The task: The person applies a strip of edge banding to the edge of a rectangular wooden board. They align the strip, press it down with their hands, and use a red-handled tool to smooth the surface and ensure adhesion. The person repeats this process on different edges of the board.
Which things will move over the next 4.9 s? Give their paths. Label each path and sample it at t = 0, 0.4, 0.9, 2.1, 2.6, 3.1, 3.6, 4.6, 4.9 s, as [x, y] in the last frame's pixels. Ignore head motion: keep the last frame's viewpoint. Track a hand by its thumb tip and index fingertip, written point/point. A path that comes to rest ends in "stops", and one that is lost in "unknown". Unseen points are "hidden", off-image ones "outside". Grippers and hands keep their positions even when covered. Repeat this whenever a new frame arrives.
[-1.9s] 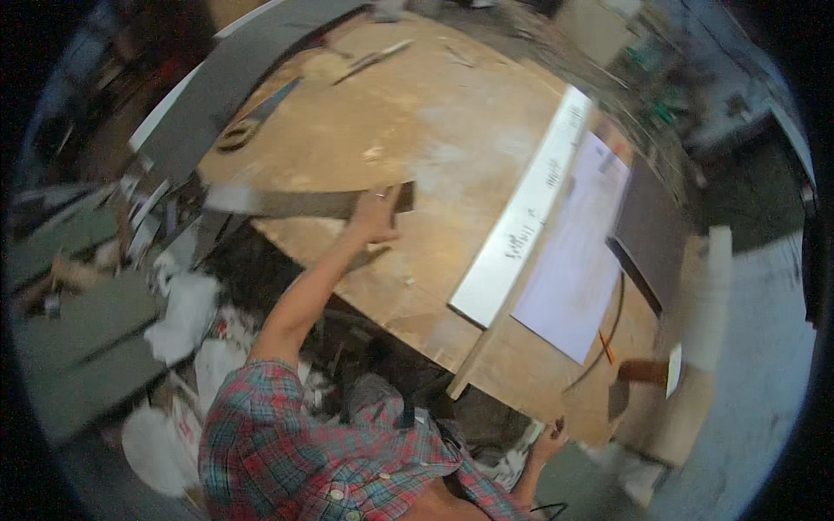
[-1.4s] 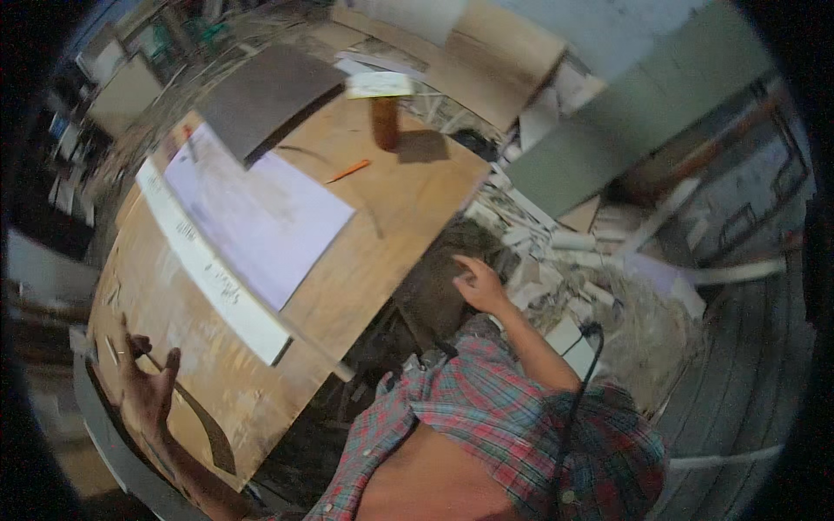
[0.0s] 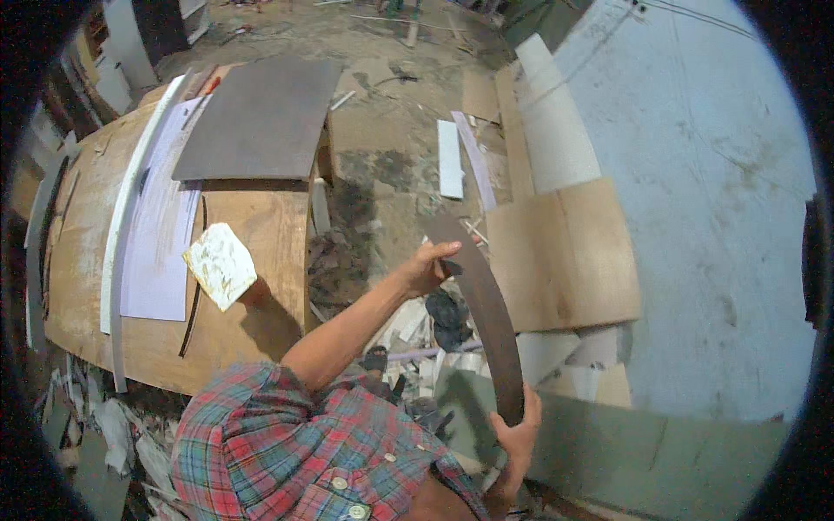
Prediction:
brown edge banding strip: [491, 313] [467, 188] [432, 108] [287, 47] [292, 45] [312, 45] [317, 43] [291, 65] [292, 68]
left hand: [456, 245]/[469, 232] [407, 154]/[401, 148] [375, 80]/[363, 90] [284, 41]/[276, 49] [275, 46]/[264, 56] [254, 60]/[251, 68] [271, 59]/[272, 65] [228, 73]/[225, 80] [227, 74]/[227, 83]
right hand: [495, 415]/[525, 384] [524, 271]/[518, 246] [484, 148]/[472, 143] [313, 42]/[307, 54] [314, 36]/[312, 46] [336, 37]/[339, 37] [314, 36]/[313, 49] [268, 60]/[269, 70] [268, 63]/[267, 75]

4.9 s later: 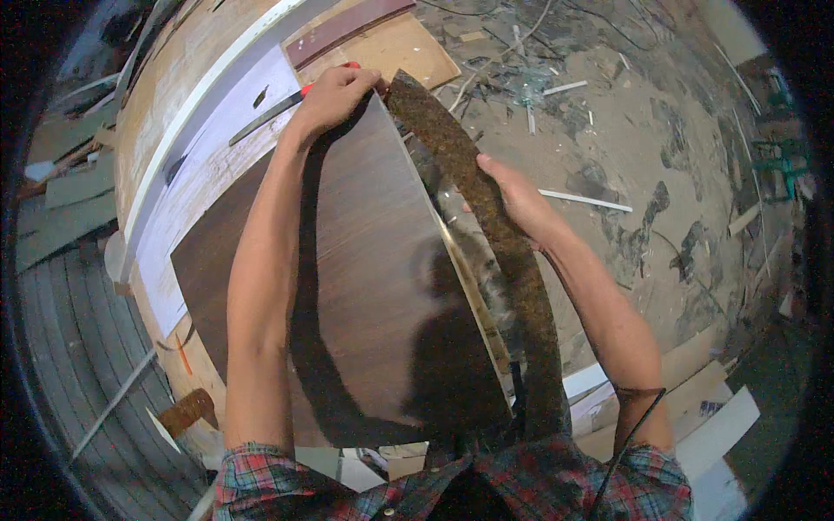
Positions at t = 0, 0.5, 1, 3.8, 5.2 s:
brown edge banding strip: [508, 234] [478, 231] [454, 215] [511, 236] [625, 159]
dark brown rectangular wooden board: [352, 274] [352, 274] [352, 274] [352, 274] [313, 285]
left hand: [378, 77]/[379, 90] [365, 69]/[373, 80] [361, 58]/[370, 75] [392, 45]/[370, 66] [385, 399]/[398, 375]
right hand: [479, 157]/[458, 176] [445, 162]/[432, 184] [425, 173]/[417, 155] [563, 323]/[538, 317] [653, 255]/[624, 257]

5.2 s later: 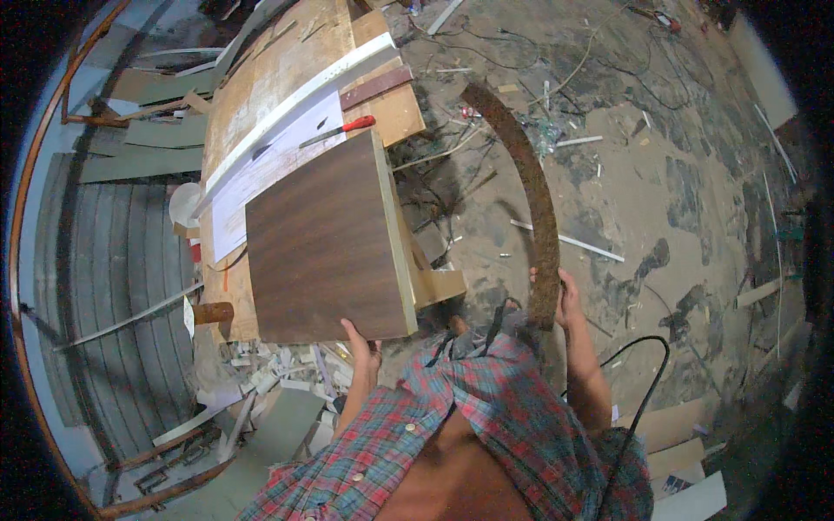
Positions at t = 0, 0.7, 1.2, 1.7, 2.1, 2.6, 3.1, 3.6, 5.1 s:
brown edge banding strip: [536, 189] [473, 94] [299, 172] [321, 258] [336, 260] [335, 249] [321, 262] [337, 274] [492, 448]
dark brown rectangular wooden board: [326, 241] [328, 256] [298, 230] [307, 241] [307, 241] [314, 260] [298, 262] [328, 260] [333, 261]
left hand: [342, 319]/[359, 314] [349, 336]/[370, 340] [347, 218]/[346, 220] [359, 270]/[360, 275] [370, 286]/[377, 289] [343, 340]/[358, 350] [293, 345]/[302, 346] [278, 317]/[287, 312] [332, 342]/[349, 337]
right hand: [562, 269]/[537, 267] [489, 150]/[473, 151] [381, 161]/[372, 190] [390, 178]/[396, 193] [357, 132]/[359, 140] [339, 160]/[348, 160] [355, 173]/[363, 179] [390, 211]/[402, 215] [443, 473]/[446, 476]

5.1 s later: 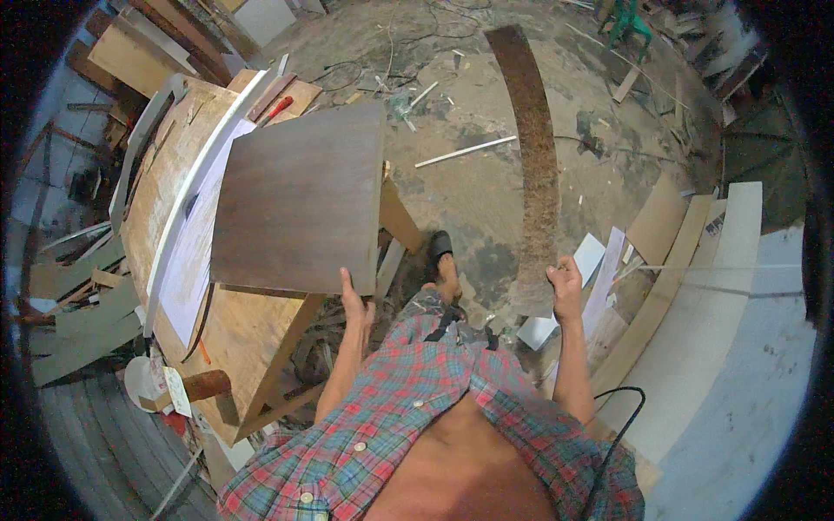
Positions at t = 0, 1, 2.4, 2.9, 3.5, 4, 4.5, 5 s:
brown edge banding strip: [538, 163] [457, 187] [413, 196] [401, 204] [383, 207] [384, 204] [389, 197] [398, 183]
dark brown rectangular wooden board: [302, 202] [323, 206] stops
left hand: [342, 269]/[356, 270] [371, 293]/[388, 305] [407, 92]/[406, 101] [398, 91]/[393, 103] [397, 80]/[399, 92] [397, 84]/[399, 96] [400, 88]/[402, 97] [405, 87]/[405, 97]
right hand: [549, 270]/[555, 270] [473, 274]/[482, 273] [410, 278]/[416, 259] [400, 281]/[408, 262] [378, 275]/[389, 256] [370, 280]/[385, 258] [374, 282]/[388, 263] [388, 294]/[399, 283]

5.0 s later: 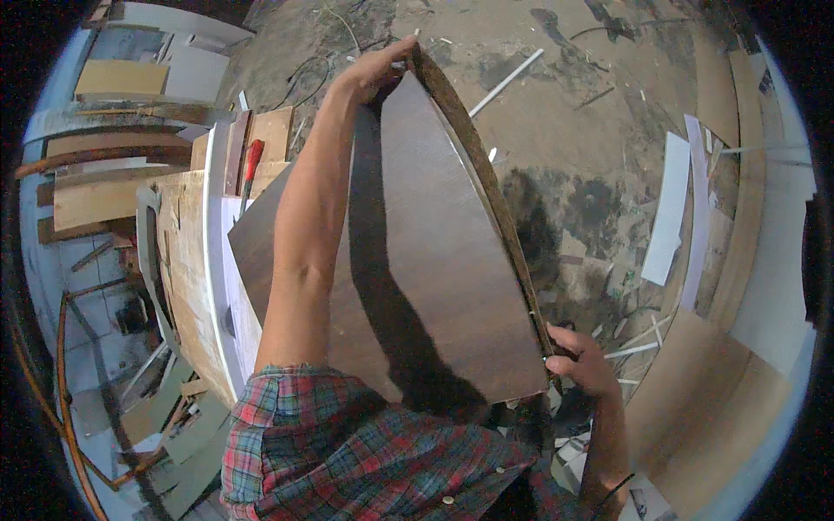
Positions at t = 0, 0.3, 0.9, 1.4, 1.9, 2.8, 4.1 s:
brown edge banding strip: [495, 195] [492, 189] [496, 229] [477, 239] [463, 245] [457, 239] [492, 274]
left hand: [412, 41]/[415, 56] [408, 34]/[416, 49] [386, 41]/[407, 54] [367, 38]/[391, 51] [357, 39]/[361, 45] [368, 48]/[381, 3] [493, 300]/[506, 260]
right hand: [548, 365]/[547, 330] [550, 363]/[546, 329] [532, 372]/[536, 325] [535, 390]/[537, 344] [529, 392]/[532, 350] [516, 380]/[507, 333] [532, 406]/[524, 351]

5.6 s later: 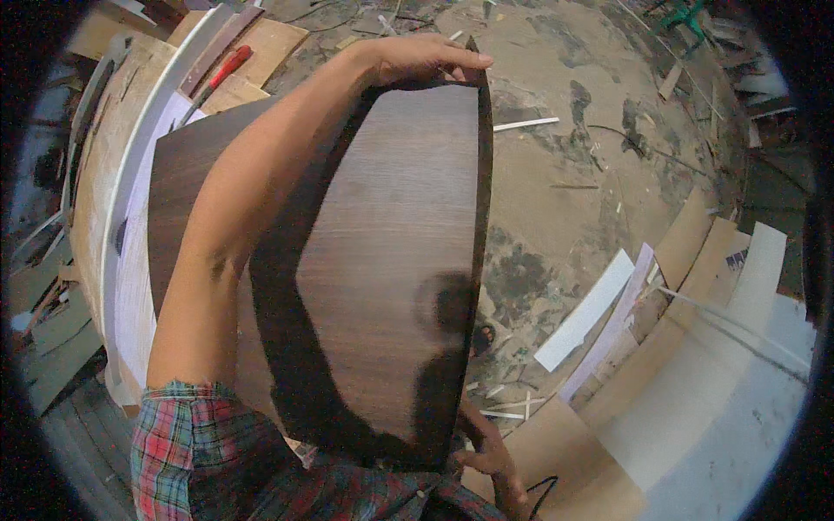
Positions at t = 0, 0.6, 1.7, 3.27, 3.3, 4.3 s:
brown edge banding strip: [482, 234] [474, 244] [513, 244] [496, 229] [496, 230] [475, 315]
left hand: [491, 63]/[475, 80] [486, 59]/[477, 76] [505, 52]/[494, 56] [505, 51]/[496, 71] [505, 51]/[496, 71] [433, 251]/[429, 179]
right hand: [449, 453]/[456, 402] [484, 278]/[482, 228] [589, 133]/[552, 112] [510, 109]/[483, 94] [512, 104]/[482, 90] [559, 266]/[506, 189]

